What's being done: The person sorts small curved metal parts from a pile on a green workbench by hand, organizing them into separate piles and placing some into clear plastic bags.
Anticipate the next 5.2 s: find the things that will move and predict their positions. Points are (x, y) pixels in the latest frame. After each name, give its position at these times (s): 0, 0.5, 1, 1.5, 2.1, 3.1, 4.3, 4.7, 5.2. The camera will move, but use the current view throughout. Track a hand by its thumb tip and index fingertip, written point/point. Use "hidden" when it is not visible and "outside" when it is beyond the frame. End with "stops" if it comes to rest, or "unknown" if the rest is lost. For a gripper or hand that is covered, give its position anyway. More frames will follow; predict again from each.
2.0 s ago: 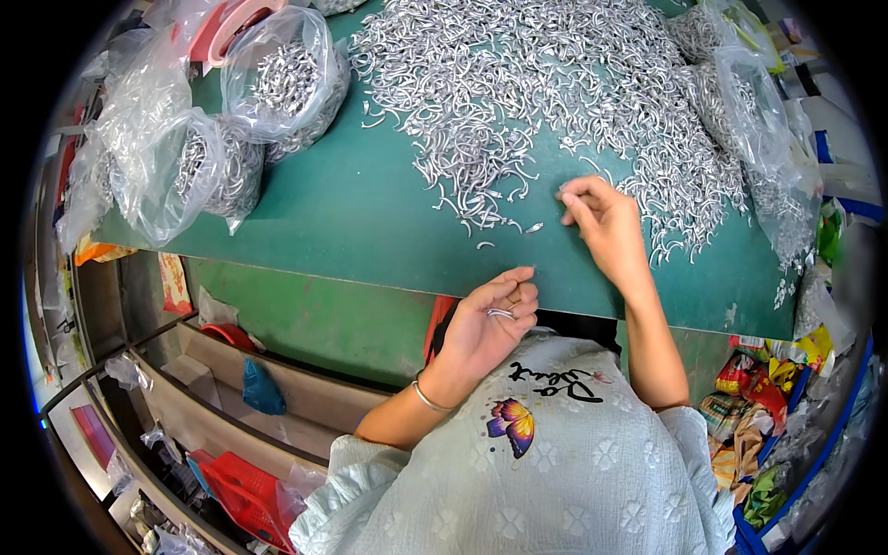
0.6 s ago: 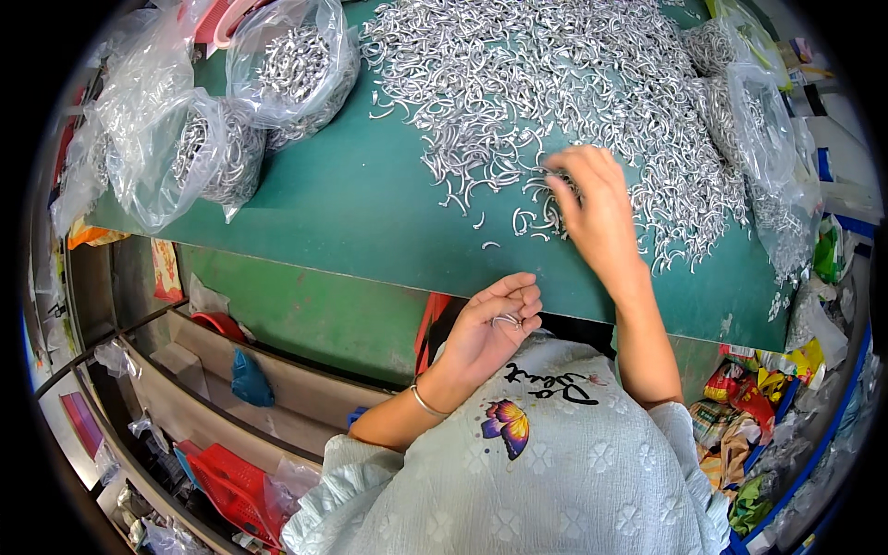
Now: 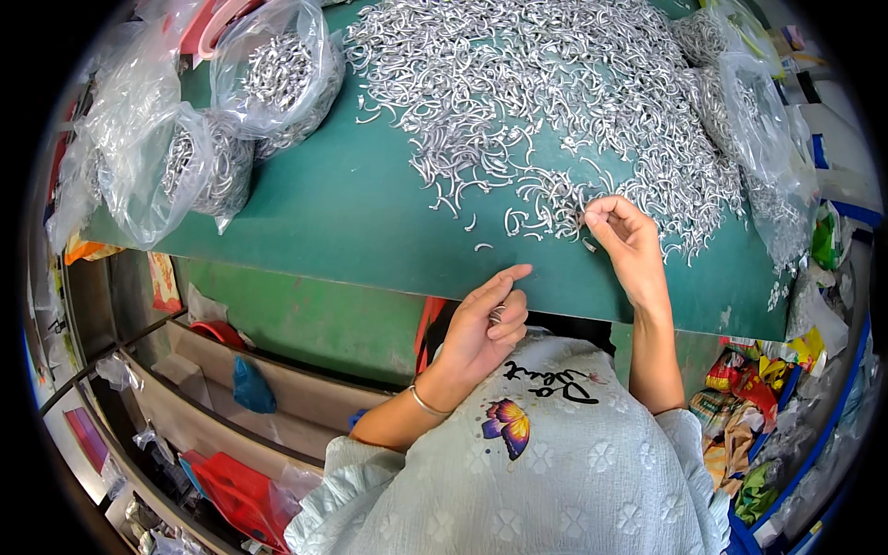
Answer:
bunch of curved silver metal parts: (495, 315) (506, 317) (514, 310) (524, 310) (533, 304) (540, 304) (536, 300) (515, 319) (473, 304)
left hand: (504, 279)/(528, 267) (516, 288)/(535, 270) (517, 280)/(546, 261) (530, 276)/(561, 260) (539, 259)/(563, 260) (535, 264)/(559, 266) (520, 265)/(556, 256) (519, 278)/(540, 297) (503, 279)/(510, 282)
right hand: (584, 216)/(583, 219) (565, 205)/(572, 193) (618, 224)/(618, 212) (618, 235)/(621, 225) (581, 255)/(591, 249) (563, 279)/(569, 269) (561, 303)/(564, 292) (598, 269)/(588, 248) (577, 228)/(578, 229)

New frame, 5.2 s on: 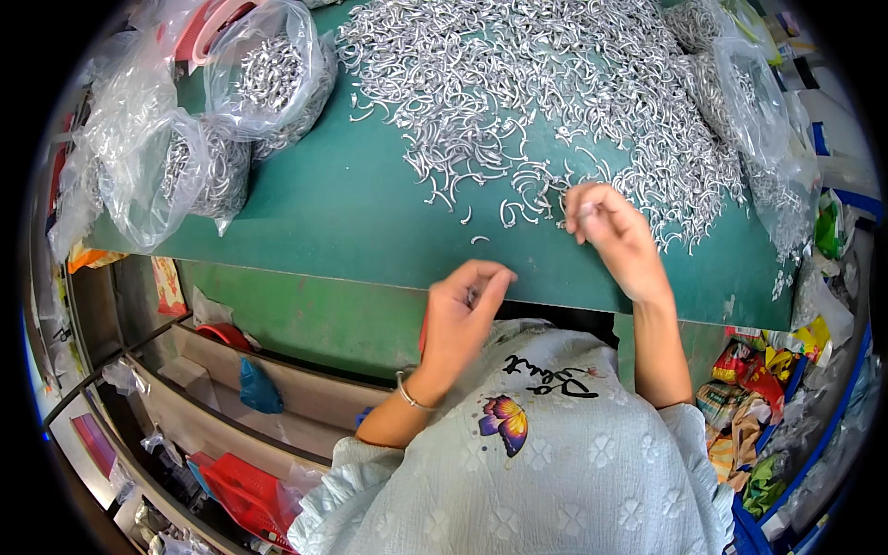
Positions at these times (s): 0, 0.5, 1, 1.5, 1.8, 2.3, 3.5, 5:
bunch of curved silver metal parts: (472, 297) (479, 287) (487, 276) (494, 266) (514, 280) hidden hidden hidden
left hand: (501, 271)/(508, 274) (505, 213)/(490, 205) (496, 215)/(487, 212) (518, 252)/(512, 243) (546, 262)/(550, 238) (537, 250)/(536, 230) (533, 251)/(544, 246) (537, 260)/(538, 252)
right hand: (575, 217)/(575, 218) (563, 205)/(565, 202) (569, 208)/(577, 199) (581, 243)/(579, 230) (607, 222)/(599, 256) (628, 216)/(621, 215) (658, 211)/(642, 211) (629, 242)/(635, 240)

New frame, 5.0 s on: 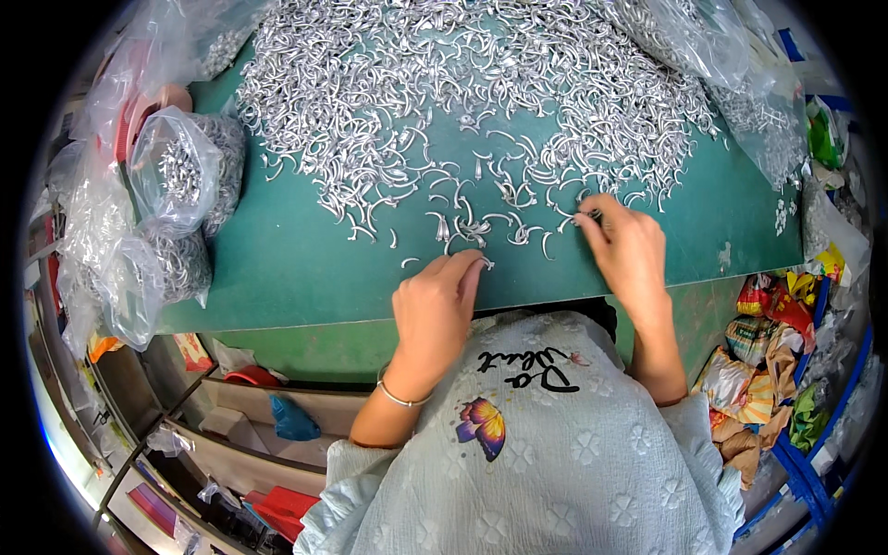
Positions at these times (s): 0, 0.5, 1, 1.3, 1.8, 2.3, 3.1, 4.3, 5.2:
left hand: (478, 264)/(477, 255) (505, 283)/(512, 283) (510, 286)/(526, 292) (512, 283)/(532, 289) (530, 257)/(550, 257) (544, 266)/(562, 267) (543, 283)/(562, 285) (535, 287)/(553, 291) (532, 288)/(549, 294)
right hand: (581, 217)/(588, 212) (595, 237)/(597, 221) (595, 194)/(594, 196) (637, 171)/(606, 165) (635, 207)/(608, 165) (626, 208)/(600, 214) (585, 164)/(579, 177) (579, 187)/(572, 179) (555, 183)/(553, 170)

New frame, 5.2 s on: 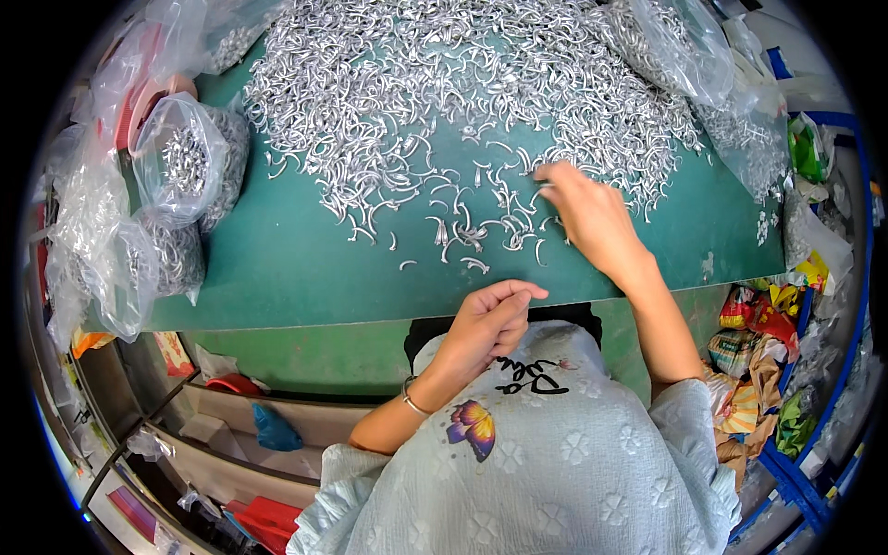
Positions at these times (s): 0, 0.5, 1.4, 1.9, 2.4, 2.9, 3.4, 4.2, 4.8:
small handful of curved silver metal parts: hidden (590, 197) (560, 156) (565, 146) (555, 162) hidden hidden (477, 158) (529, 188)
left hand: (526, 292)/(542, 299) (527, 294)/(543, 299) (525, 296)/(544, 300) (516, 296)/(536, 300) (444, 189)/(440, 173) (430, 183)/(423, 181) (453, 211)/(458, 214) (419, 256)/(439, 255) (416, 234)/(446, 236)
right hand: (549, 193)/(548, 181) (583, 155)/(566, 155) (560, 107)/(554, 138) (559, 114)/(535, 124) (542, 126)/(531, 156) (532, 167)/(515, 194) (474, 194)/(453, 185) (448, 164)/(452, 169) (519, 153)/(515, 195)

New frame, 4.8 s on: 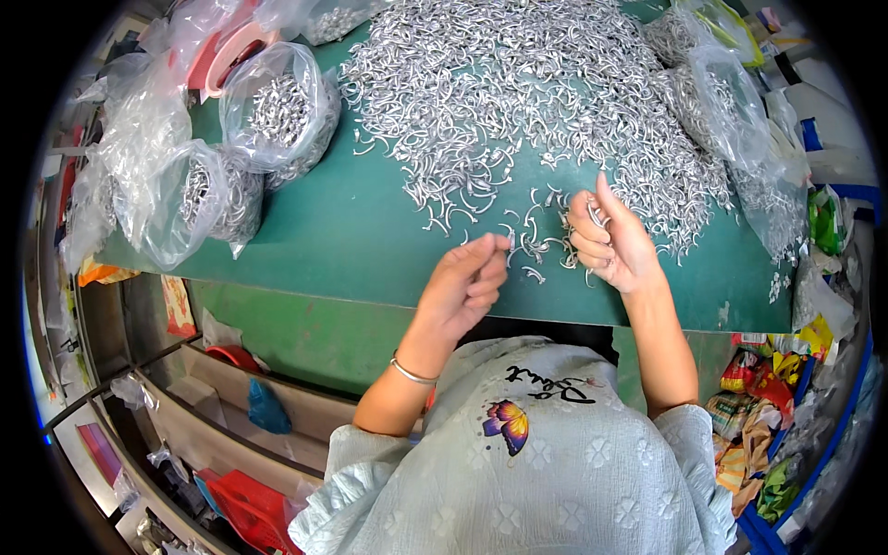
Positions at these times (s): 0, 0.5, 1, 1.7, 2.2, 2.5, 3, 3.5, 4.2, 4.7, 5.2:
bunch of curved silver metal parts: hidden (527, 302) (515, 311) (550, 319) (559, 317) (552, 324) (550, 331) stops
small handful of curved silver metal parts: (597, 214) (690, 246) (732, 266) (740, 277) stops
left hand: (487, 236)/(512, 244) (539, 267)/(557, 276) (524, 280)/(544, 293) (562, 292)/(575, 307) (564, 282)/(578, 291) (557, 284)/(574, 287) (561, 297)/(581, 295) (545, 295)/(563, 294) (568, 297)/(585, 297) stops
right hand: (589, 185)/(582, 218) (655, 214)/(643, 210) (728, 258)/(734, 256) (637, 227)/(676, 204) (596, 244)/(598, 227) (619, 238)/(630, 214) (571, 244)/(583, 210) (560, 203)/(553, 175) (636, 225)/(639, 216) (650, 226)/(650, 221) (693, 243)/(695, 242)

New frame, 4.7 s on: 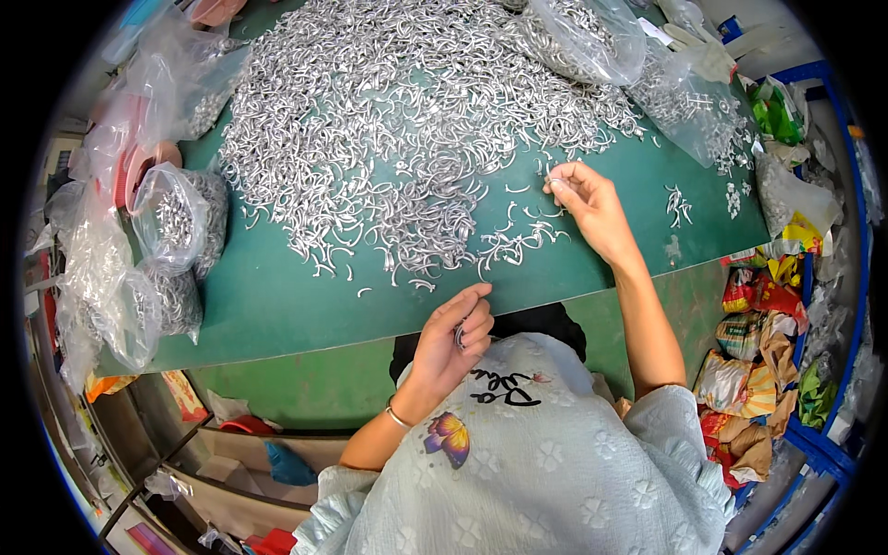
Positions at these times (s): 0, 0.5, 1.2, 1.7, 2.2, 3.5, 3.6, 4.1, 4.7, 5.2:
bunch of curved silver metal parts: (459, 336) (460, 336) (467, 340) (465, 339) (467, 338) (478, 344) (486, 340) (480, 339) (487, 335) (478, 343)
single curved silver metal part: hidden hidden hidden (628, 223) (628, 223) (628, 223) (588, 199) hidden hidden hidden
left hand: (469, 295)/(489, 288) (468, 298)/(488, 292) (477, 300)/(495, 293) (474, 301)/(493, 293) (476, 298)/(494, 291) (490, 305)/(508, 301) (497, 304)/(518, 299) (490, 302)/(510, 297) (488, 293)/(511, 289) (480, 300)/(489, 334)
right hand: (546, 187)/(544, 181) (607, 186)/(611, 184) (607, 225)/(611, 222) (660, 207)/(663, 202) (646, 207)/(655, 208) (607, 219)/(615, 204) (600, 214)/(607, 210) (645, 214)/(654, 208) (545, 256)/(547, 251) (516, 260)/(510, 235)

